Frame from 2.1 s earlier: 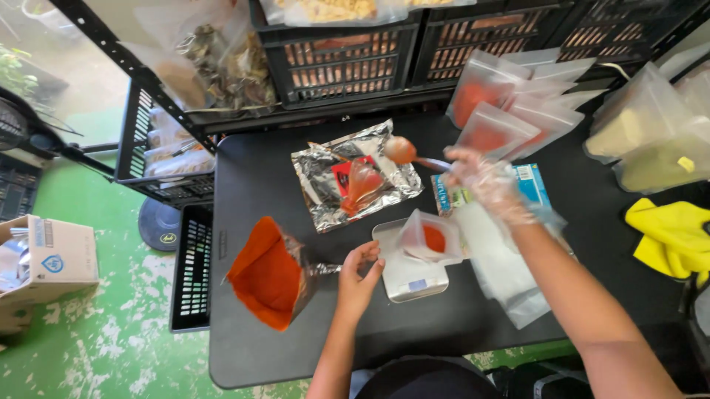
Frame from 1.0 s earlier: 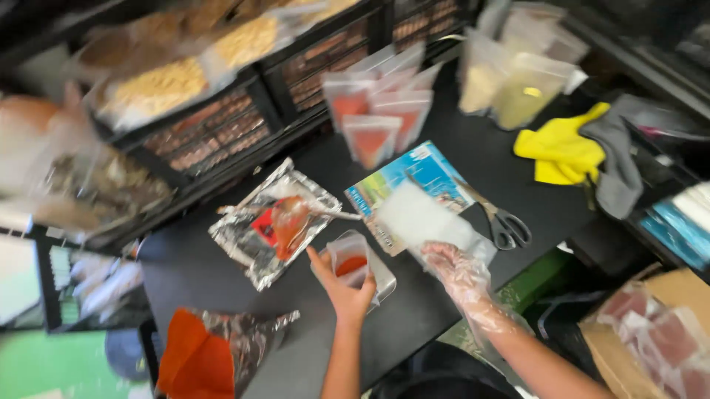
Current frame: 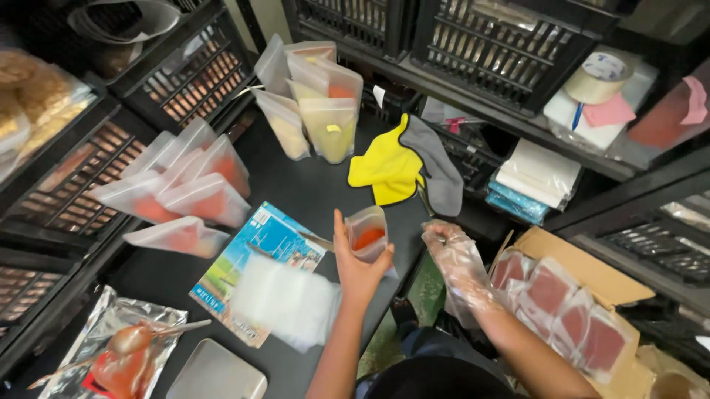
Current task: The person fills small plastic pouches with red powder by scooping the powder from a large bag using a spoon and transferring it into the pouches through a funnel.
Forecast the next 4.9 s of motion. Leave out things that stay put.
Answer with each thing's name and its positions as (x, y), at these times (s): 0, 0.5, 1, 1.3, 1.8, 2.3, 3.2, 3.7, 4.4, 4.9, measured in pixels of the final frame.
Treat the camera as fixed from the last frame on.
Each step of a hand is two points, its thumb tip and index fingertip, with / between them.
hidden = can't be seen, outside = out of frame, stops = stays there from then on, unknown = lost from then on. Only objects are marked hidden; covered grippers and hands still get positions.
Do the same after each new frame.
small zip pouch with red powder: (368, 235) (389, 201) (388, 209) (386, 221) (383, 224) (383, 222) (391, 230) (394, 229) (371, 214) (369, 215)
yellow and grey cloth: (405, 164) (405, 164) (399, 166) (379, 163) (377, 171) (377, 173) (378, 176) (379, 178) (391, 179) (378, 172)
left hand: (393, 253)/(335, 213) (417, 208)/(351, 186) (359, 211)/(348, 192) (362, 209)/(358, 201) (360, 212)/(360, 209) (367, 212)/(368, 210) (382, 220)/(375, 213) (377, 217)/(378, 211) (353, 213)/(356, 207) (373, 232)/(359, 201)
right hand: (424, 234)/(428, 232) (435, 195)/(447, 192) (434, 176)/(435, 175) (384, 187)/(382, 181) (374, 207)/(345, 197) (374, 201)/(358, 191) (380, 211)/(362, 200) (390, 198)/(395, 196) (406, 165)/(387, 134) (370, 223)/(347, 184)

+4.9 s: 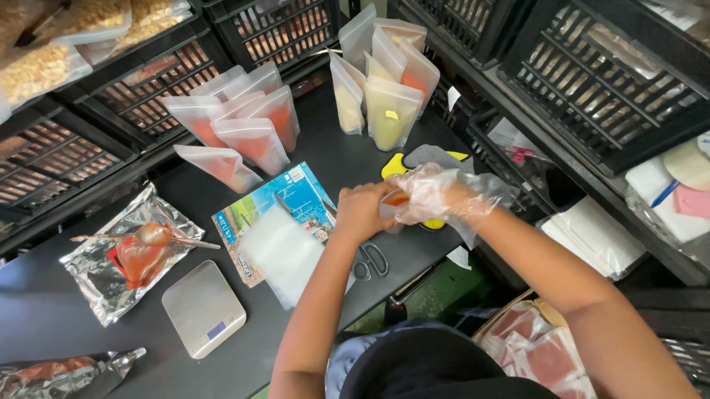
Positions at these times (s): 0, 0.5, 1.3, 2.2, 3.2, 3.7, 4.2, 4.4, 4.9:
small zip pouch with red powder: (395, 207) (392, 214) (391, 220) (394, 225) (290, 138) stops
empty translucent zip pouch: hidden hidden hidden hidden hidden (286, 230) (282, 240) (299, 249) (278, 294)
left hand: (393, 225)/(392, 190) (380, 211)/(380, 205) (383, 212)/(378, 215) (370, 210)/(365, 219) (322, 263)/(306, 231) (311, 256)/(309, 237) (274, 253)/(282, 258) (296, 266)/(306, 266) (321, 295)/(306, 315)
right hand: (393, 215)/(387, 169) (405, 212)/(411, 205) (412, 208)/(413, 205) (421, 191)/(417, 184) (332, 117)/(323, 113) (348, 200)/(344, 181) (351, 235)/(336, 230) (323, 252)/(325, 250) (309, 296)/(292, 288)

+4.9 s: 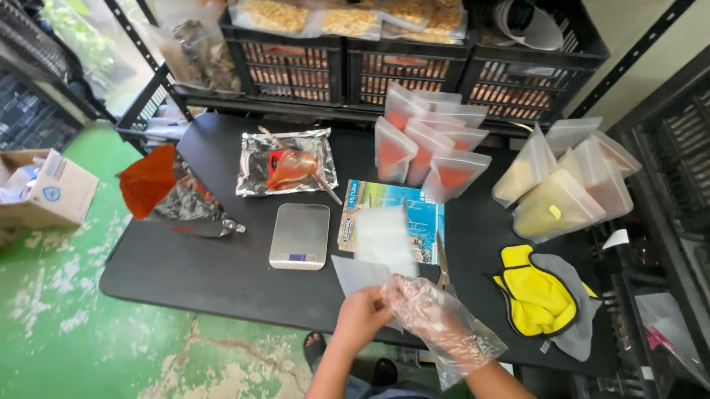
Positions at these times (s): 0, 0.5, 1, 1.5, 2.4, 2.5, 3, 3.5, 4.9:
empty translucent zip pouch: (364, 279) (301, 256) (263, 245) (268, 244) (272, 238) (270, 234) (326, 218) (380, 244) (293, 239)
left hand: (398, 308)/(377, 313) (315, 286)/(300, 286) (255, 270)/(243, 275) (250, 268)/(240, 273) (267, 256)/(266, 262) (271, 255)/(269, 259) (283, 197)/(278, 176) (344, 211)/(343, 209) (234, 236)/(231, 237)
right hand: (394, 300)/(389, 284) (323, 281)/(314, 270) (299, 271)/(295, 269) (295, 265)/(302, 276) (259, 267)/(270, 253) (258, 260)/(267, 242) (397, 242)/(343, 210) (444, 253)/(391, 231) (348, 220)/(324, 222)

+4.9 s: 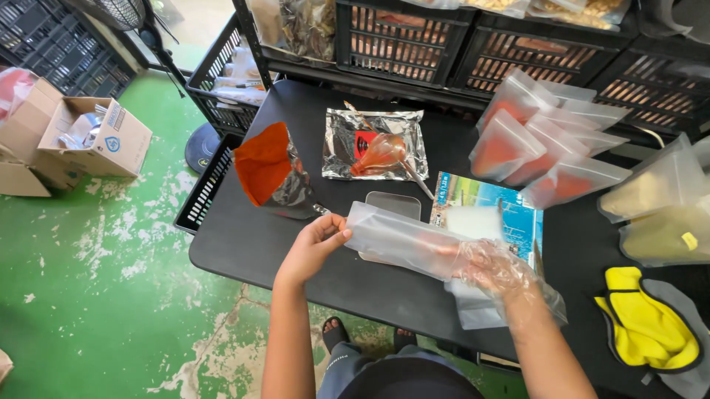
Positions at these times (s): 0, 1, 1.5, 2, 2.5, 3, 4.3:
empty translucent zip pouch: (402, 239) (389, 240) (375, 242) (405, 182) (360, 166) (361, 167) (354, 177)
clear red-stained plastic funnel: (380, 154) (380, 154) (380, 154) (380, 154) (381, 156) (403, 151) (354, 148)
left hand: (352, 234)/(347, 234) (381, 259)/(393, 208) (382, 246)/(423, 202) (414, 212)/(408, 154) (376, 184)/(345, 144) (370, 186)/(346, 143) (372, 188)/(338, 154)
right hand: (474, 230)/(442, 227) (421, 266)/(411, 251) (411, 234)/(407, 229) (413, 156)/(408, 155) (382, 157)/(383, 156) (432, 157)/(430, 150) (419, 188)/(431, 180)

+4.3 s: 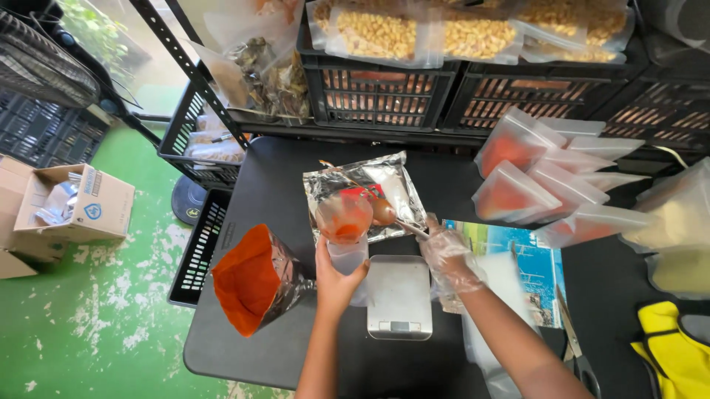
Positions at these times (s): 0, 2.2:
metal spoon: (405, 224) (276, 289)
empty translucent zip pouch: (348, 255) (212, 343)
clear red-stained plastic funnel: (344, 216) (212, 298)
left hand: (370, 266)/(327, 229) (224, 348)/(215, 302)
right hand: (419, 237)/(432, 225) (331, 269)/(315, 296)

